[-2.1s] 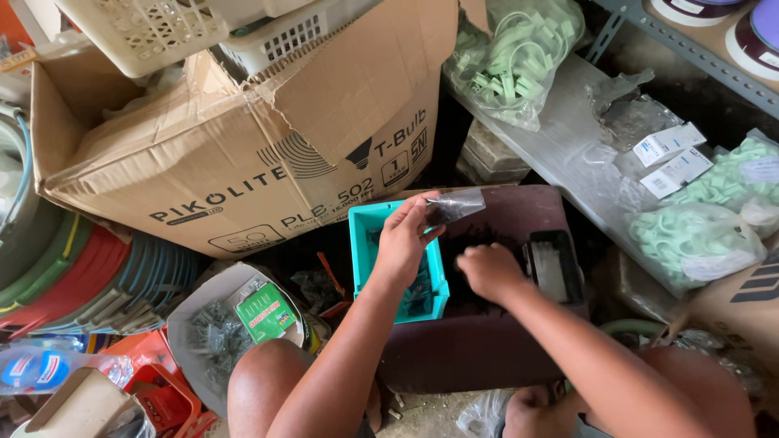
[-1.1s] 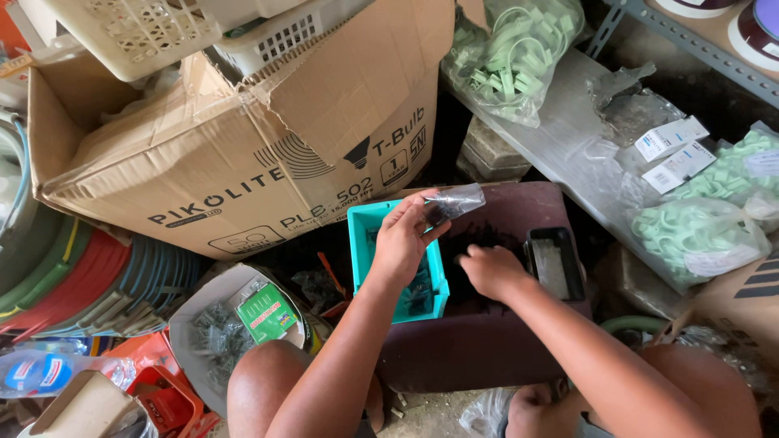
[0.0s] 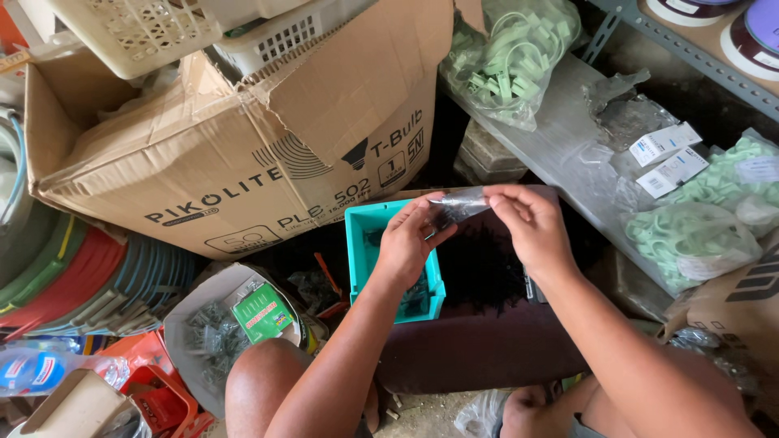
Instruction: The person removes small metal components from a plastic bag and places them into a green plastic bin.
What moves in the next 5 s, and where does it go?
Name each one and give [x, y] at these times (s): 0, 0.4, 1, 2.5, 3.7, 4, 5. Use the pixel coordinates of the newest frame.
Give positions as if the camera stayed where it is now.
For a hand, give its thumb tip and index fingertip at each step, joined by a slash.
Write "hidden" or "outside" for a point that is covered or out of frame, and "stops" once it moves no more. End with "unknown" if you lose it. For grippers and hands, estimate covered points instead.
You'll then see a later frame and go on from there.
left hand: [425, 206]/[439, 195] [428, 206]/[442, 196] [430, 206]/[446, 196] [450, 214]/[452, 201] [420, 203]/[433, 195] [418, 201]/[431, 193] [424, 205]/[438, 196]
right hand: [489, 198]/[486, 187] [484, 201]/[476, 191] [486, 208]/[472, 199] [456, 228]/[451, 211] [463, 268]/[460, 267] [462, 225]/[462, 222] [493, 198]/[484, 194]

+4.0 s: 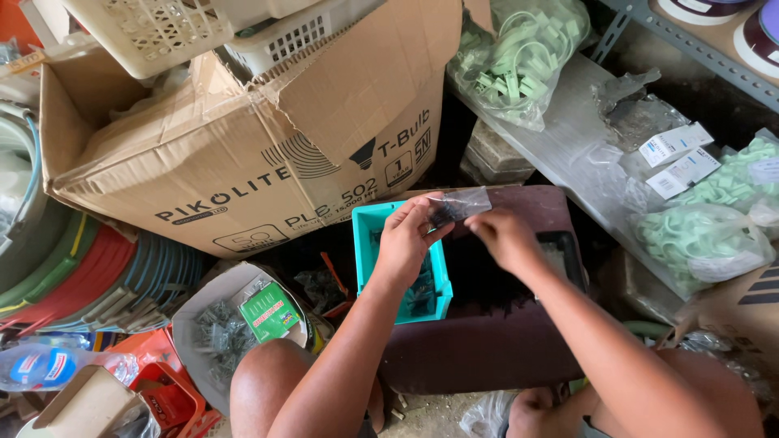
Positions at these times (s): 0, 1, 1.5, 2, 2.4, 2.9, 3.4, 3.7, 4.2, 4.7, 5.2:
small clear plastic bag of black screws: [459, 204] [463, 208] [461, 213] [465, 213] [469, 217] [472, 218] [466, 210] [461, 206] stops
small black screw: hidden hidden hidden hidden hidden hidden hidden hidden hidden [475, 248] [496, 188]
left hand: [426, 202]/[439, 193] [431, 205]/[445, 197] [438, 207]/[452, 199] [450, 212]/[454, 201] [456, 213]/[457, 203] [459, 213]/[463, 204] [432, 205]/[447, 197] [426, 204]/[441, 196] stops
right hand: [469, 226]/[469, 223] [501, 198]/[492, 195] [486, 212]/[474, 197] [477, 220]/[470, 196] [473, 221]/[472, 205] [474, 215]/[477, 207] [519, 188]/[505, 192] [472, 252]/[475, 248] [472, 268]/[467, 264] [476, 242]/[475, 239] [511, 195]/[506, 179]

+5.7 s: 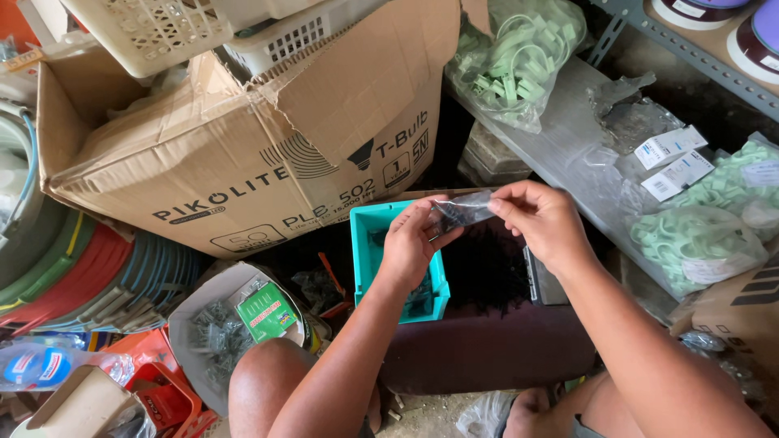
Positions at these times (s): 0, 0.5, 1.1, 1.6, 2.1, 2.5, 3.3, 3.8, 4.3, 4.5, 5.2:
right hand: [494, 204]/[496, 197] [491, 201]/[479, 196] [472, 218]/[466, 205] [490, 206]/[489, 204] [474, 264]/[474, 267] [481, 255]/[472, 248] [498, 199]/[496, 184] [498, 201]/[485, 192] [482, 220]/[473, 202] stops

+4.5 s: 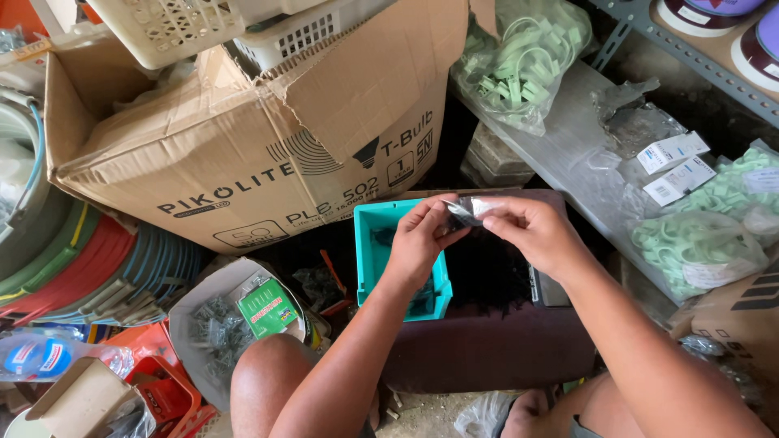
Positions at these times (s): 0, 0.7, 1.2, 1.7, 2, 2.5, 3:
small clear plastic bag of black screws: [469, 212] [471, 210] [471, 218] [478, 216] [485, 214] [488, 227] [467, 240]
left hand: [441, 205]/[453, 196] [439, 203]/[453, 193] [474, 231]/[462, 196] [477, 232]/[465, 211] [476, 224]/[468, 205] [476, 225]/[475, 216] [457, 224]/[456, 220]
right hand: [484, 222]/[480, 203] [482, 218]/[481, 204] [486, 218]/[477, 213] [490, 219]/[499, 183] [484, 213]/[489, 217] [491, 212]/[488, 213] [484, 251]/[464, 224]

